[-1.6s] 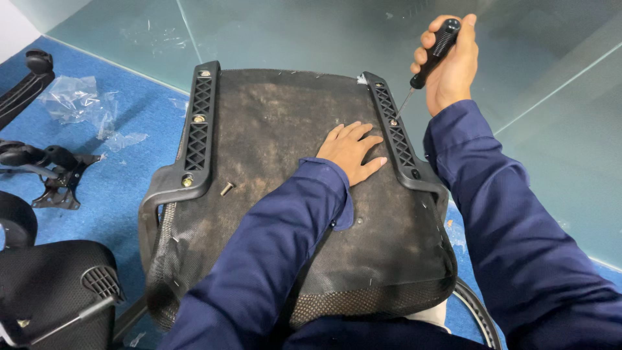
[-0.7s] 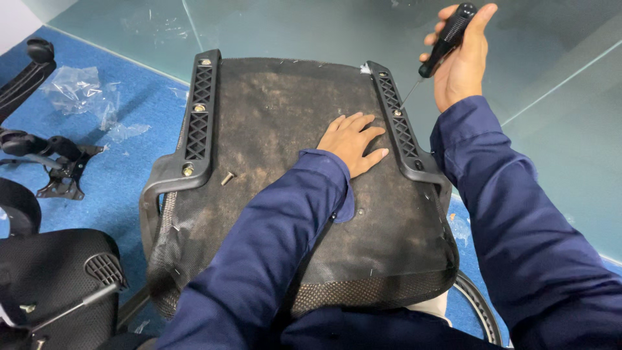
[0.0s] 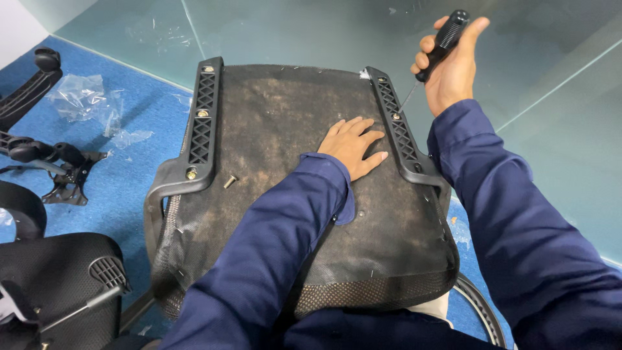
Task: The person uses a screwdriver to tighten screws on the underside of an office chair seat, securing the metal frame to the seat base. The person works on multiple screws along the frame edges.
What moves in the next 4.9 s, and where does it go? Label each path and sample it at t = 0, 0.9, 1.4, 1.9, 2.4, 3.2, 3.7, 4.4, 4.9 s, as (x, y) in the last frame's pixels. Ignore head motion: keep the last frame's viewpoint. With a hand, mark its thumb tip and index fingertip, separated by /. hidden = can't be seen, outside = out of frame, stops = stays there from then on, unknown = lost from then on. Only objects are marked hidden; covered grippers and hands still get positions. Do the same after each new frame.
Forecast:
black-handled screwdriver: (431, 64) (437, 63) (437, 63) (437, 63) (435, 61) (436, 62) (431, 61) (433, 58) (443, 70)
right hand: (491, 18)/(440, 26) (492, 20)/(445, 27) (494, 26)/(442, 36) (494, 28)/(440, 38) (484, 30)/(439, 36) (474, 38)/(428, 56) (463, 46)/(423, 62) (472, 46)/(428, 54) (433, 64)/(426, 68)

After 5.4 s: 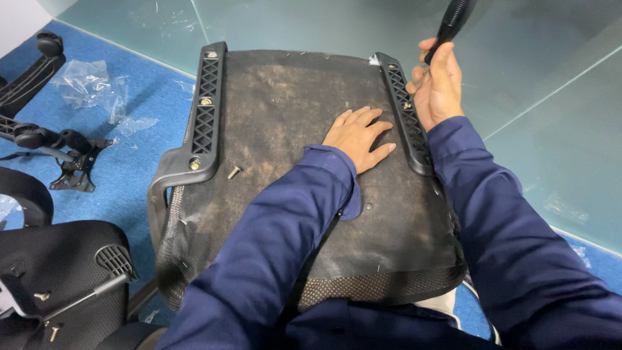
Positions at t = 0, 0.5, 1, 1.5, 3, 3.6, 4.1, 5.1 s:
black-handled screwdriver: (437, 47) (446, 46) (451, 47) (441, 46) (433, 46) (440, 47) (445, 45) (448, 44)
right hand: (452, 44)/(426, 45) (468, 39)/(436, 45) (462, 41)/(448, 23) (451, 41)/(438, 35) (421, 34)/(452, 8) (443, 37)/outside (452, 16)/outside (447, 40)/outside

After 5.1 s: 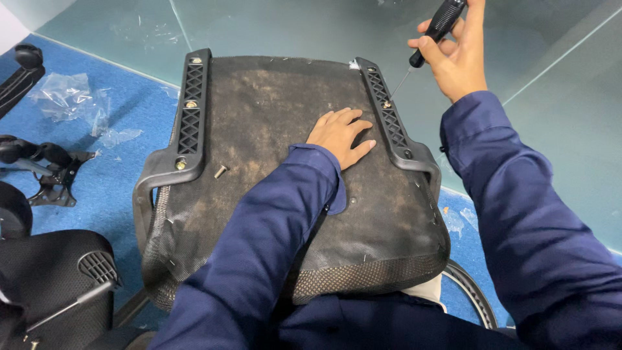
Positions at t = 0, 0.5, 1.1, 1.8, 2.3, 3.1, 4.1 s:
right hand: (425, 44)/outside (427, 36)/outside (414, 50)/outside (417, 32)/outside (419, 29)/outside (423, 20)/outside (428, 26)/outside

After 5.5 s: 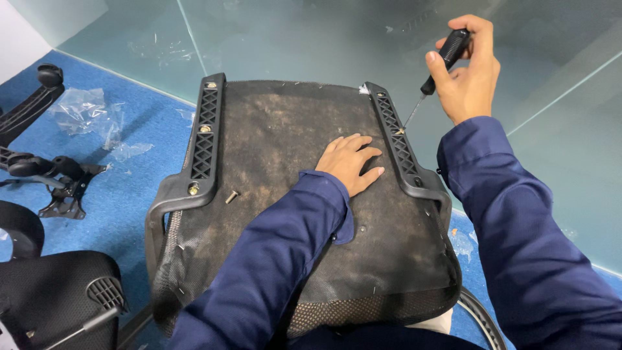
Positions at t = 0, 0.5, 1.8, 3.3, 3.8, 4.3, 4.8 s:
black-handled screwdriver: (435, 77) (432, 78) (439, 80) (380, 188) stops
brass-colored screw: (400, 131) (401, 132) (401, 133) hidden (400, 132) (390, 130) (365, 148)
left hand: (380, 170)/(376, 153) (380, 170)/(376, 152) (380, 170)/(376, 153) (388, 166)/(366, 126) (385, 164)/(379, 139) (384, 164)/(373, 137) (388, 167)/(364, 121)
right hand: (433, 56)/(455, 26) (443, 66)/(455, 30) (445, 65)/(465, 28) (373, 137)/(372, 138) (400, 135)/(405, 126) (401, 126)/(402, 123) (371, 145)/(370, 138)

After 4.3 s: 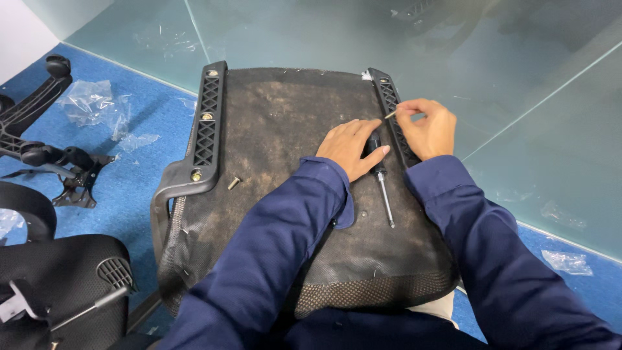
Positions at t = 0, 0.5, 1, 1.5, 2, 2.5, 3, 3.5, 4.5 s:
black-handled screwdriver: (380, 174) (380, 174) (380, 174) (383, 173) (400, 163) (405, 153) (393, 152) (382, 157) (317, 129)
brass-colored screw: (391, 115) (365, 133) hidden hidden hidden hidden hidden hidden hidden
left hand: (384, 149)/(374, 122) (389, 152)/(364, 105) (383, 152)/(367, 112) (361, 147)/(367, 113) (353, 145)/(375, 105) (367, 151)/(375, 129) (369, 146)/(371, 139) (344, 143)/(349, 111) (220, 163)/(166, 129)
right hand: (402, 110)/(403, 107) (371, 130)/(371, 123) (367, 134)/(369, 126) (367, 139)/(380, 117) (388, 118)/(386, 109) (417, 100)/(404, 94) (407, 108)/(386, 95) (365, 114)/(353, 115) (307, 72)/(300, 61)

